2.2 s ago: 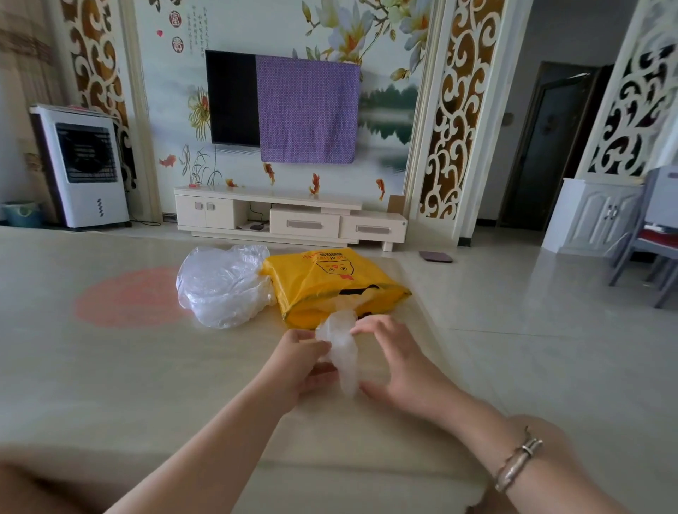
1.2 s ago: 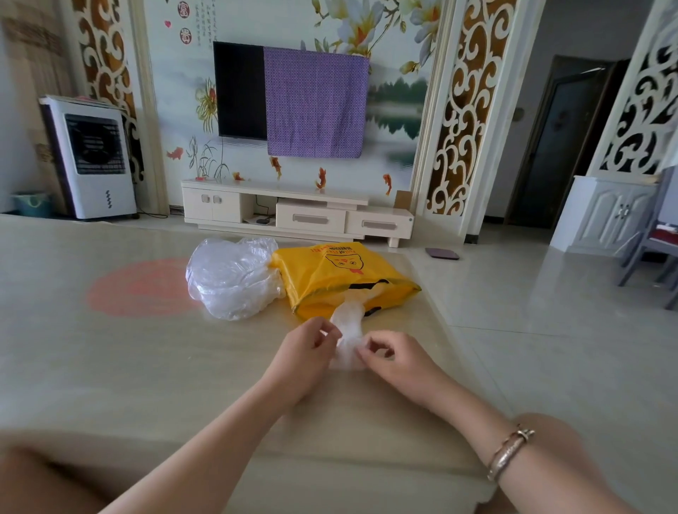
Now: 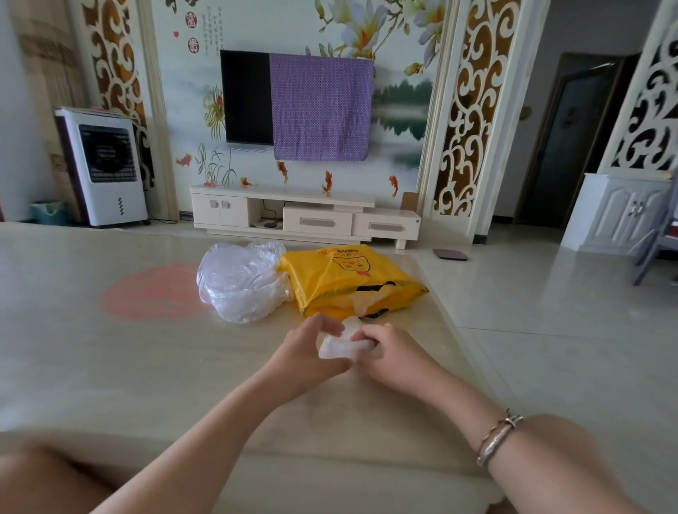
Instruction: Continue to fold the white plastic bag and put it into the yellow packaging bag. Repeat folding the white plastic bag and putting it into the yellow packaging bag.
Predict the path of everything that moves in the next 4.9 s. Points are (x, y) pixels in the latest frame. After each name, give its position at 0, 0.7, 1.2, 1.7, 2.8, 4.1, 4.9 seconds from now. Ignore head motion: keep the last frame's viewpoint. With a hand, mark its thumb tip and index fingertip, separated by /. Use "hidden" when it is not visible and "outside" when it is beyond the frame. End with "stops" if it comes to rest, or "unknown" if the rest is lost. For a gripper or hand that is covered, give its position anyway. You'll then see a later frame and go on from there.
translucent white plastic bag: (345, 341) (346, 351) (381, 293) hidden hidden hidden hidden
translucent white plastic bag: hidden hidden hidden hidden hidden (337, 302) (358, 332)
left hand: (352, 359)/(345, 329) (334, 341)/(324, 330) (325, 308)/(320, 280) (316, 296)/(332, 277) (218, 311)/(229, 295) (330, 298)/(333, 301) (324, 273)/(328, 281)
right hand: (353, 350)/(348, 345) (353, 345)/(348, 338) (401, 299)/(394, 292) (331, 302)/(326, 299) (283, 297)/(274, 294) (342, 294)/(347, 285) (360, 289)/(364, 297)

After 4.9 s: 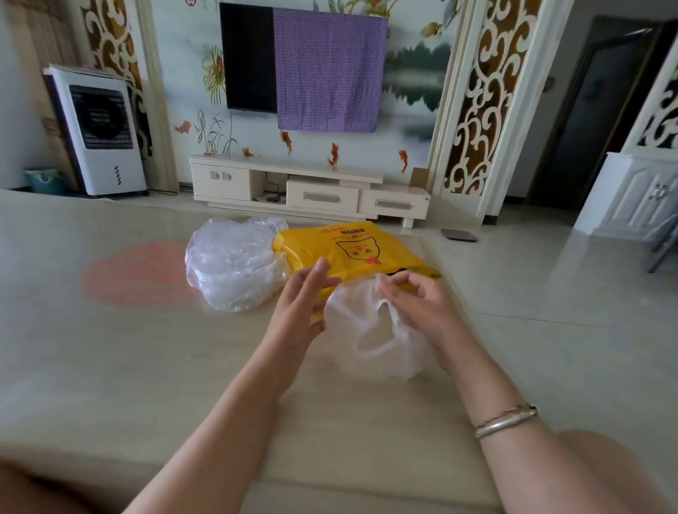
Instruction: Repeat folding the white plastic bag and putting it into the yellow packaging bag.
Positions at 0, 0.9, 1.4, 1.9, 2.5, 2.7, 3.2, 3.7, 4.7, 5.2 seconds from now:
translucent white plastic bag: (371, 329) (365, 307) (372, 343) (382, 344) (385, 348) (379, 338) (364, 330) (361, 337) (357, 345) (362, 350)
left hand: (334, 261)/(338, 268) (313, 287)/(320, 298) (322, 305)/(321, 272) (392, 363)/(360, 304) (376, 346)/(356, 336) (387, 380)/(355, 342) (319, 308)/(314, 323) (309, 320)/(308, 312) (350, 319)/(344, 298) (349, 337)/(352, 311)
right hand: (375, 279)/(379, 288) (415, 277)/(410, 286) (399, 294)/(405, 292) (389, 356)/(393, 313) (405, 368)/(397, 355) (411, 332)/(411, 342) (400, 313)/(409, 329) (395, 317)/(416, 332) (382, 321)/(382, 288) (382, 370)/(375, 362)

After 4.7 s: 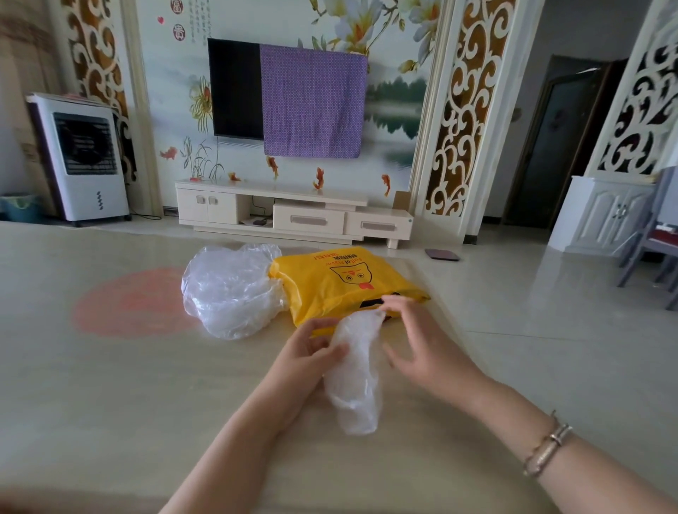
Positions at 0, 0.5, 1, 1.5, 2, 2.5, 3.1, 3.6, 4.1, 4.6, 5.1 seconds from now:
translucent white plastic bag: (357, 369) (363, 373) (363, 355) (361, 357) (360, 349) (354, 353) (354, 353) (325, 320) hidden hidden hidden
left hand: (350, 344)/(343, 323) (349, 361)/(352, 336) (362, 360)/(349, 356) (344, 362)/(339, 344) (364, 359)/(354, 339) (334, 345)/(334, 336) (336, 333)/(331, 334) (305, 323)/(305, 317) (294, 319)/(296, 313) (284, 326)/(291, 317) (186, 315)/(197, 311)
right hand: (380, 345)/(379, 313) (382, 393)/(376, 385) (369, 350)/(390, 362) (366, 391)/(354, 363) (364, 360)/(361, 361) (363, 333)/(370, 337) (364, 343)/(357, 334) (345, 322)/(331, 326) (300, 322)/(289, 315) (327, 331)/(311, 319) (240, 277)/(229, 270)

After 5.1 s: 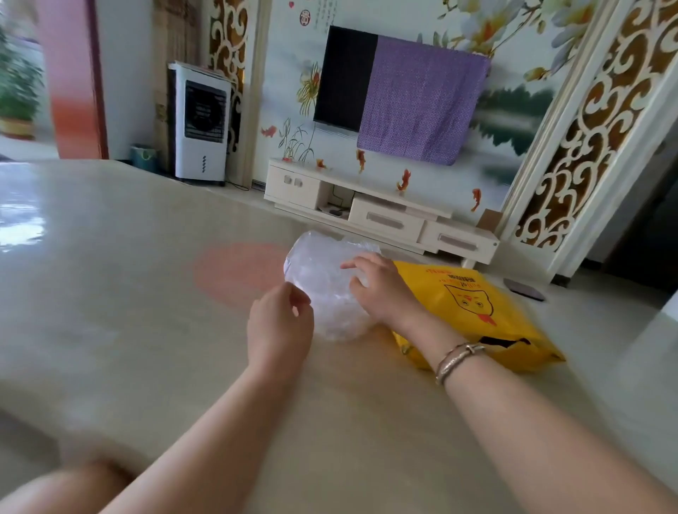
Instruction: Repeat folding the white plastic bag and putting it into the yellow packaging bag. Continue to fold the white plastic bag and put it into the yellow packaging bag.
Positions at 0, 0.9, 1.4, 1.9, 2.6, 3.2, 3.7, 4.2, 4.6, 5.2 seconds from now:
translucent white plastic bag: hidden (490, 320) (530, 358) (538, 371) (547, 443) (528, 387) (531, 405) (549, 430) (549, 427) (530, 414)
left hand: (296, 304)/(307, 302) (474, 321)/(471, 308) (516, 364)/(526, 377) (516, 364)/(514, 391) (547, 374)/(533, 380) (479, 343)/(477, 352) (490, 367)/(471, 355) (531, 412)/(537, 396) (541, 434)/(520, 387) (520, 441)/(529, 413)
right hand: (352, 276)/(339, 265) (519, 343)/(499, 326) (531, 378)/(530, 348) (557, 378)/(565, 384) (562, 373)/(559, 379) (580, 380)/(577, 395) (584, 390)/(590, 418) (582, 403)/(603, 402) (581, 467)/(549, 404) (555, 411)/(552, 416)

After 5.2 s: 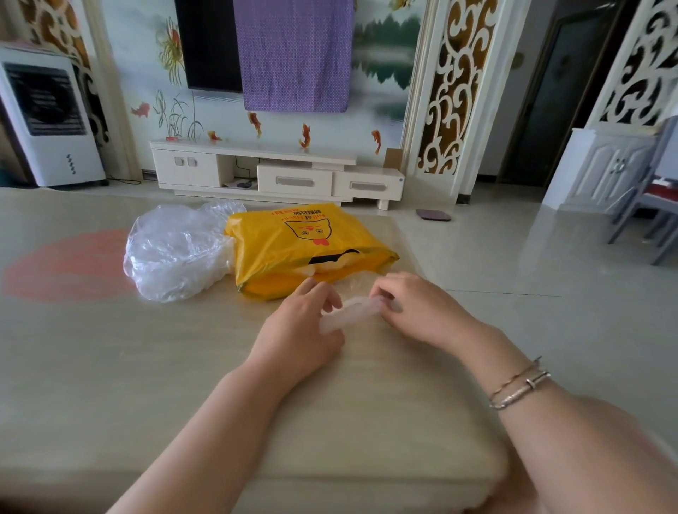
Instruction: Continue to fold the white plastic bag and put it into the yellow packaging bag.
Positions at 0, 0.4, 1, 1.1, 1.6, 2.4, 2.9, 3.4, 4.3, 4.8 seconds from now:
translucent white plastic bag: (353, 307) (356, 306) (343, 321) (342, 323) (346, 317) (333, 303) (340, 315) (350, 311) stops
left hand: (343, 330)/(344, 306) (321, 298)/(318, 318) (291, 301)/(284, 302) (291, 305)/(282, 300) (305, 264)/(314, 268) (324, 290)/(330, 280) (322, 299)/(304, 272) (331, 296)/(339, 312) (337, 308)/(327, 289) (349, 317)/(340, 290)
right hand: (378, 299)/(376, 303) (383, 284)/(384, 296) (367, 305)/(387, 300) (367, 308)/(388, 307) (376, 293)/(396, 300) (362, 325)/(361, 281) (353, 335)/(348, 328) (363, 313)/(372, 324) (355, 339)/(344, 310) (357, 311)/(365, 301)

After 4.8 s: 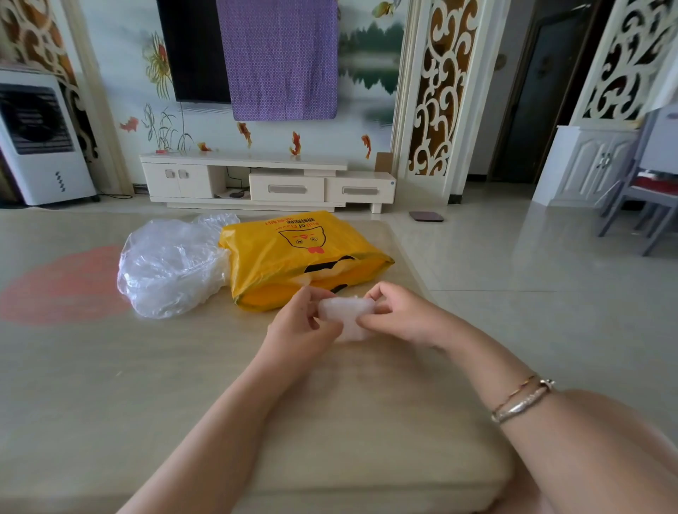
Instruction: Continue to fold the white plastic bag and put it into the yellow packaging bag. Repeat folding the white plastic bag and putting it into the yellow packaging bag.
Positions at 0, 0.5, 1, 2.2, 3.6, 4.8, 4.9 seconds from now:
yellow packaging bag: (300, 256) (300, 256) (300, 256) (283, 251) stops
left hand: (347, 324)/(337, 298) (340, 308)/(329, 302) (342, 303)/(318, 287) (238, 288)/(240, 281) (107, 301)/(114, 286) (346, 265)/(359, 270) (329, 260)/(341, 267)
right hand: (354, 318)/(362, 307) (351, 309)/(362, 304) (359, 300)/(361, 294) (260, 298)/(270, 305) (171, 266)/(162, 265) (368, 261)/(364, 269) (391, 247)/(390, 260)

